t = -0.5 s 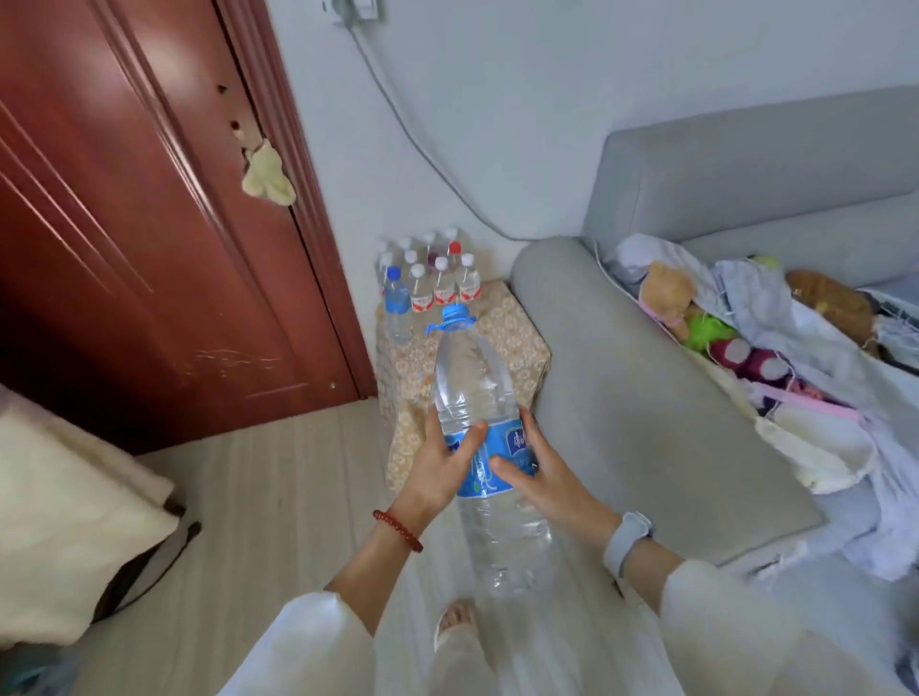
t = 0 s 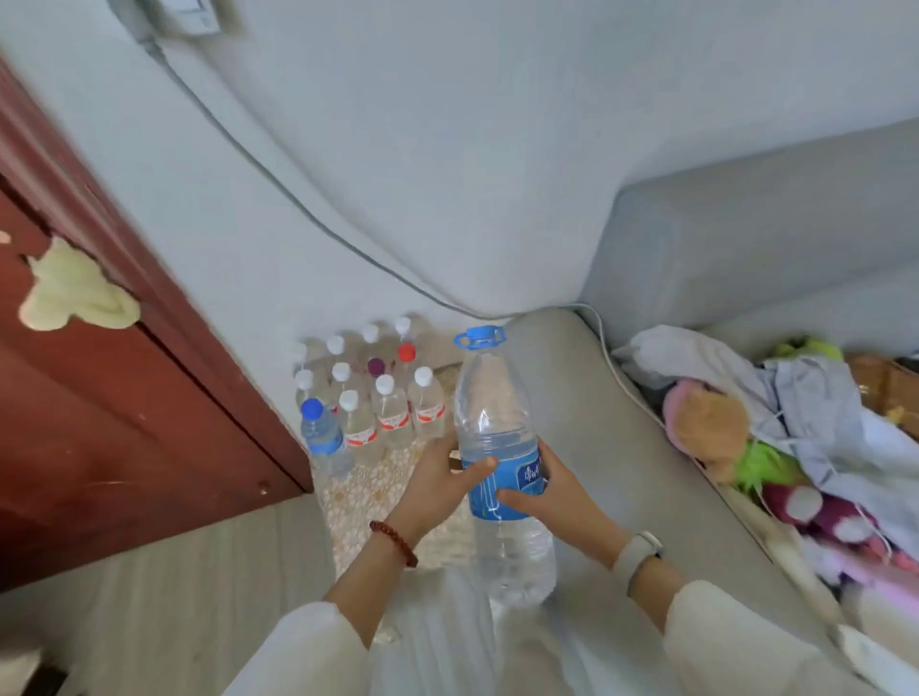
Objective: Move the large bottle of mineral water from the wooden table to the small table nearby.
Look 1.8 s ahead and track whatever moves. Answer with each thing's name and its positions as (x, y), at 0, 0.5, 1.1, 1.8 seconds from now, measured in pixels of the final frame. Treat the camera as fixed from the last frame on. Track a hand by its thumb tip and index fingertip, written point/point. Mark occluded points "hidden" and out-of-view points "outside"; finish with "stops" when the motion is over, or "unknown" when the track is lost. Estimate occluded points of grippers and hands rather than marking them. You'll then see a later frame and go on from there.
large clear water bottle with blue cap and label: (503, 471) (487, 341) (457, 341) (455, 339)
left hand: (494, 462)/(490, 437) (487, 353)/(475, 330) (458, 353)/(435, 345) (452, 351)/(431, 325)
right hand: (494, 501)/(506, 446) (480, 378)/(495, 345) (457, 362)/(461, 320) (455, 358)/(467, 322)

